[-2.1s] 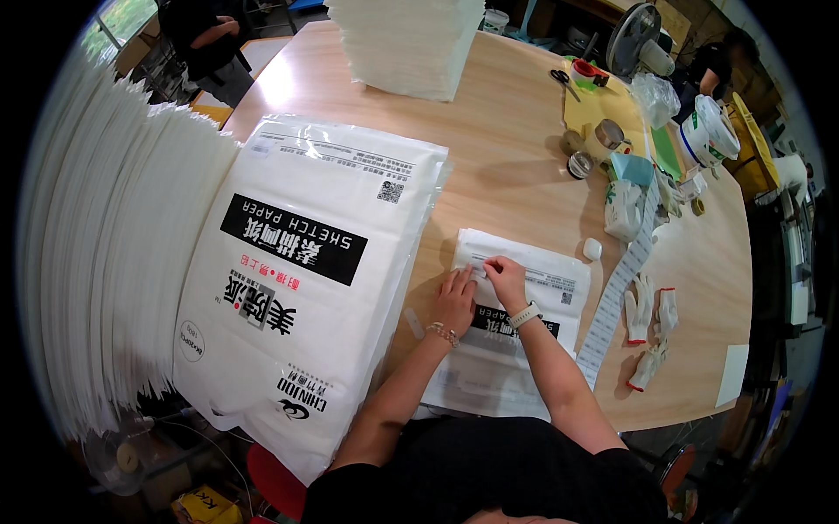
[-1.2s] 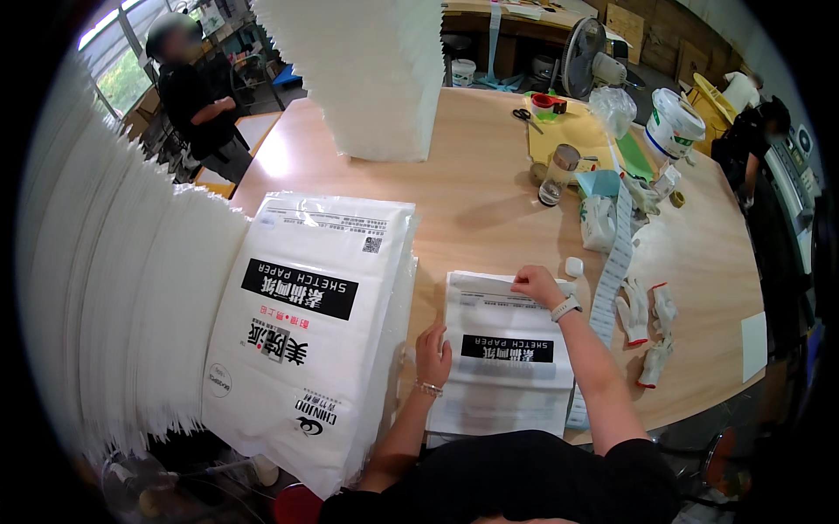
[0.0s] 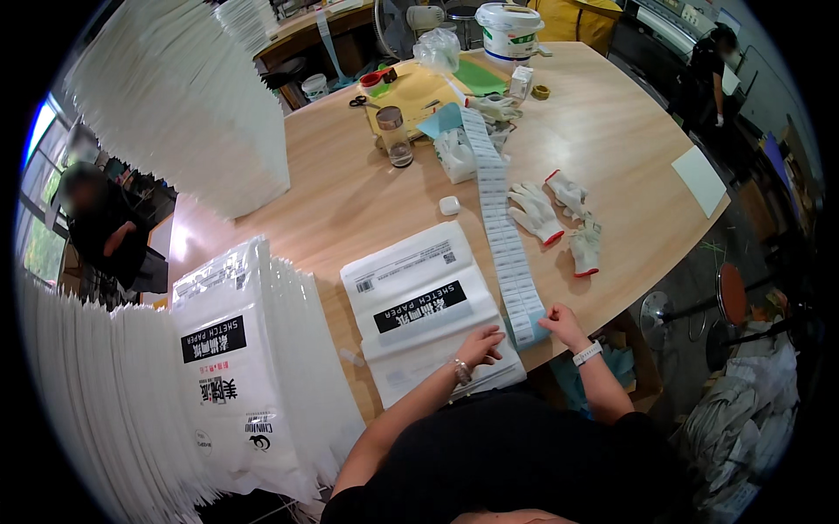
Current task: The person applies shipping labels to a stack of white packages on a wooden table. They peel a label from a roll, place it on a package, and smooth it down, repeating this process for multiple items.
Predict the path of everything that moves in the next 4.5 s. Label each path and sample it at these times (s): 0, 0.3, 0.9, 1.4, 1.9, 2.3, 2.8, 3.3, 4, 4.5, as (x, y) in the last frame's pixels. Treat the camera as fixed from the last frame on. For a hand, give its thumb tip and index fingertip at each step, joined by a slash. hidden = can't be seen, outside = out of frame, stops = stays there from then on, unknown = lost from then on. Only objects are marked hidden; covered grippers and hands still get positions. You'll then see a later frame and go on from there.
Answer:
long label strip with blue backing: (502, 240) (500, 236) (497, 234) (489, 210) stops
white sketch paper bag: (423, 314) (423, 314) (423, 314) (423, 314) (423, 314) (423, 314) (423, 314) (434, 313) (421, 311) (449, 362)
small white label: (497, 314) (531, 320) (519, 303) (372, 287) (373, 290) (374, 291) (373, 289) (373, 285) hidden hidden
left hand: (500, 335)/(501, 329) (523, 319)/(522, 320) (516, 315)/(512, 318) (377, 314)/(374, 307) (379, 314)/(375, 306) (383, 316)/(378, 304) (385, 316)/(378, 299) (373, 320)/(363, 307) (369, 357)/(362, 346) (400, 352)/(396, 343)
right hand: (541, 321)/(546, 320) (540, 324)/(539, 314) (528, 299)/(527, 296) (380, 281)/(382, 280) (379, 282)/(381, 282) (379, 282)/(382, 281) (377, 287)/(381, 279) (408, 257)/(409, 245) (411, 273)/(413, 269) (546, 304)/(549, 309)

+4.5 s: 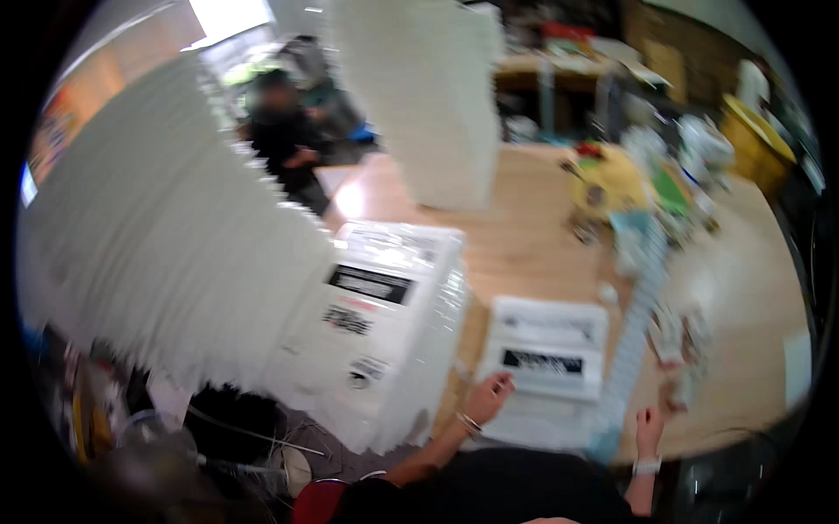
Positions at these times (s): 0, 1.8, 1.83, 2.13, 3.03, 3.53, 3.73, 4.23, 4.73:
white sketch paper bag: (543, 364) (543, 364) (543, 364) (543, 364) (543, 364) (543, 364) (543, 364) (542, 369) (533, 392)
left hand: (508, 386)/(508, 377) (509, 347)/(509, 341) (509, 347)/(509, 341) (509, 350)/(507, 343) (511, 347)/(510, 340) (511, 350)/(510, 341) (509, 351)/(509, 340) (481, 362)/(478, 350) (471, 361)/(470, 351)
right hand: (633, 413)/(633, 419) (528, 323)/(529, 323) (525, 323)/(526, 323) (519, 326)/(521, 325) (519, 324)/(521, 324) (515, 329)/(522, 319) (535, 319)/(544, 305) (555, 312)/(559, 311) (545, 390)/(550, 390)

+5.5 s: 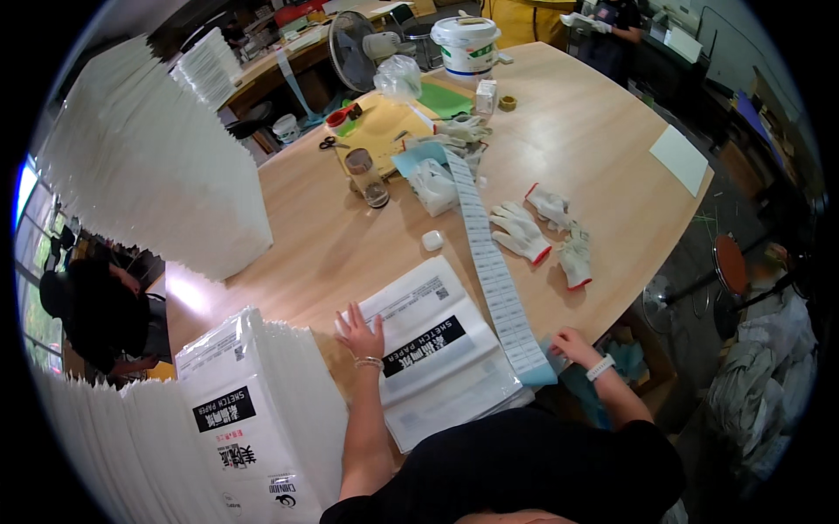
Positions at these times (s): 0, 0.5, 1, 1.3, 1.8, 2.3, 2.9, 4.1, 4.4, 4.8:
white sketch paper bag: (426, 351) (426, 351) (426, 351) (426, 351) (426, 351) (426, 351) (426, 351) (450, 400) (444, 397) (444, 397)
small white label: hidden hidden (549, 342) (526, 320) (371, 330) (372, 334) (373, 335) hidden hidden hidden
left hand: (380, 317)/(359, 304) (521, 334)/(516, 347) (530, 327)/(537, 331) (528, 329)/(524, 328) (378, 352)/(372, 346) (379, 352)/(375, 348) (382, 351)/(377, 345) (396, 386)/(397, 381) (482, 375)/(484, 366) (513, 328)/(509, 339)
right hand: (551, 340)/(555, 344) (557, 343)/(549, 329) (564, 340)/(561, 335) (530, 323)/(529, 316) (377, 325)/(377, 322) (374, 326)/(376, 323) (373, 333)/(374, 321) (510, 379)/(510, 376) (547, 340)/(551, 344) (549, 328)/(545, 322)

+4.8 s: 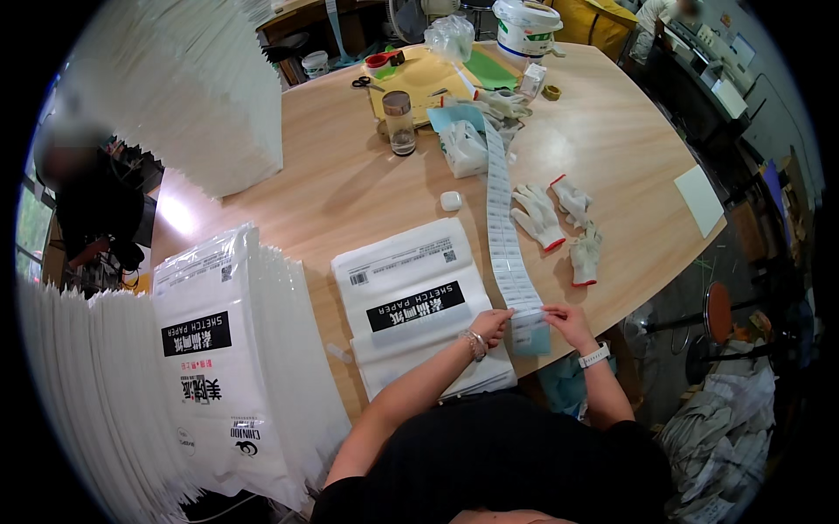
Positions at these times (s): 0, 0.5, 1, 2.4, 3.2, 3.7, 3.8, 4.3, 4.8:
long label strip with blue backing: (502, 236) (491, 220) (491, 220) (491, 220) (491, 220) (491, 220) (504, 244) (505, 242) (497, 238)
white sketch paper bag: (418, 312) (418, 312) (418, 312) (426, 313) (416, 311) (434, 365) stops
small white label: (534, 313) (471, 282) (363, 282) (362, 278) hidden hidden hidden hidden hidden
left hand: (512, 310)/(505, 319) (488, 312)/(485, 308) (365, 303)/(362, 295) (356, 311)/(351, 302) (349, 339)/(346, 333) (397, 343)/(400, 337) (443, 348)/(448, 343) (523, 325)/(521, 327) (526, 321)/(524, 326)
right hand: (545, 318)/(543, 312) (483, 283)/(483, 280) (369, 274)/(371, 273) (403, 253)/(404, 246) (401, 263)/(400, 261) (512, 345)/(516, 345) (531, 336)/(538, 337) (542, 339)/(542, 328) (542, 330)/(543, 324)

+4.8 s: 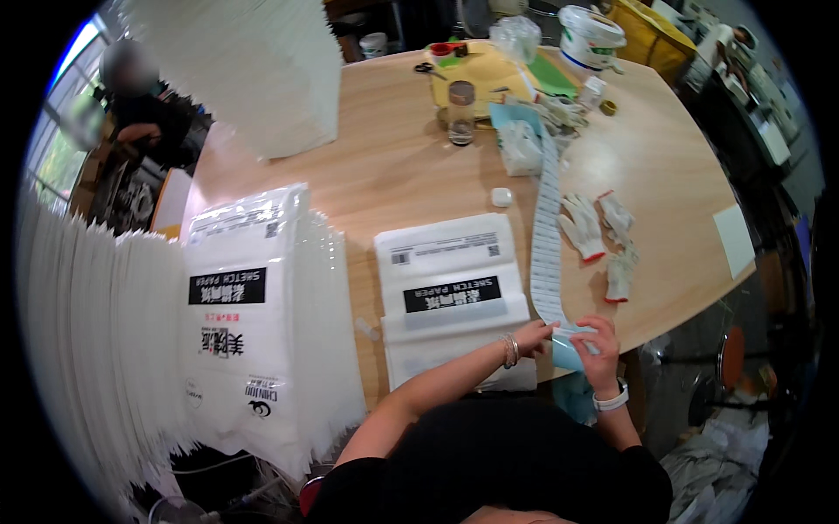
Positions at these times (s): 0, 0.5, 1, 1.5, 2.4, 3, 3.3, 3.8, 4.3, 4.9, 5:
long label strip with blue backing: (547, 240) (542, 225) (542, 225) (542, 225) (542, 225) (542, 225) (549, 246) (549, 236) (543, 238) (544, 221) (544, 221)
white sketch paper bag: (454, 300) (454, 300) (454, 300) (454, 300) (457, 301) (463, 360) (457, 352) stops
small white label: (569, 331) (415, 255) (406, 262) (408, 262) (402, 254) hidden hidden hidden hidden hidden hidden
small white label: hidden hidden hidden hidden hidden hidden hidden hidden (561, 325) (467, 261) (445, 256)
left hand: (558, 327)/(554, 332) (404, 282)/(400, 270) (404, 284)/(404, 276) (407, 285)/(408, 275) (390, 298)/(387, 286) (391, 319)/(393, 311) (487, 338)/(491, 334) (549, 317)/(542, 321) (556, 322)/(553, 322) (459, 283)/(457, 275) (429, 281)/(427, 271)
right hand: (574, 337)/(577, 332) (424, 252)/(427, 252) (414, 255)/(417, 254) (414, 255)/(417, 255) (448, 234)/(451, 231) (478, 386)/(477, 383) (558, 335)/(565, 341) (565, 331)/(568, 321) (565, 335)/(567, 327) (478, 260)/(478, 257) (456, 254)/(457, 253)

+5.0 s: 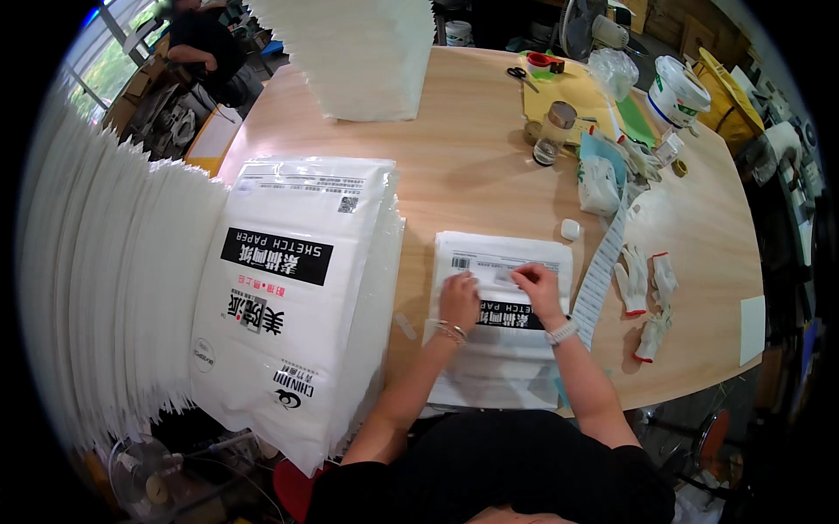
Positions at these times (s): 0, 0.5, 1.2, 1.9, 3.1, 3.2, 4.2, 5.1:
long label strip with blue backing: (602, 262) (602, 262) (602, 262) (602, 262) (596, 286) (596, 286) (601, 288) (598, 280)
white sketch paper bag: (499, 320) (499, 320) (499, 320) (499, 320) (499, 320) (499, 320) (487, 374) (478, 367)
small white label: (503, 275) (461, 267) (462, 268) (460, 266) hidden hidden hidden hidden
left hand: (478, 294)/(478, 284) (455, 289)/(454, 284) (456, 289)/(457, 281) (457, 294)/(458, 273) (463, 231)/(455, 231) (462, 232)/(452, 233) (471, 392)/(467, 380) (583, 346)/(574, 351)
right hand: (515, 276)/(516, 275) (469, 262)/(471, 260) (468, 262)/(471, 262) (470, 261)/(479, 245) (588, 370)/(593, 367) (587, 371)/(592, 367) (604, 374)/(607, 358) (617, 359)/(620, 354)

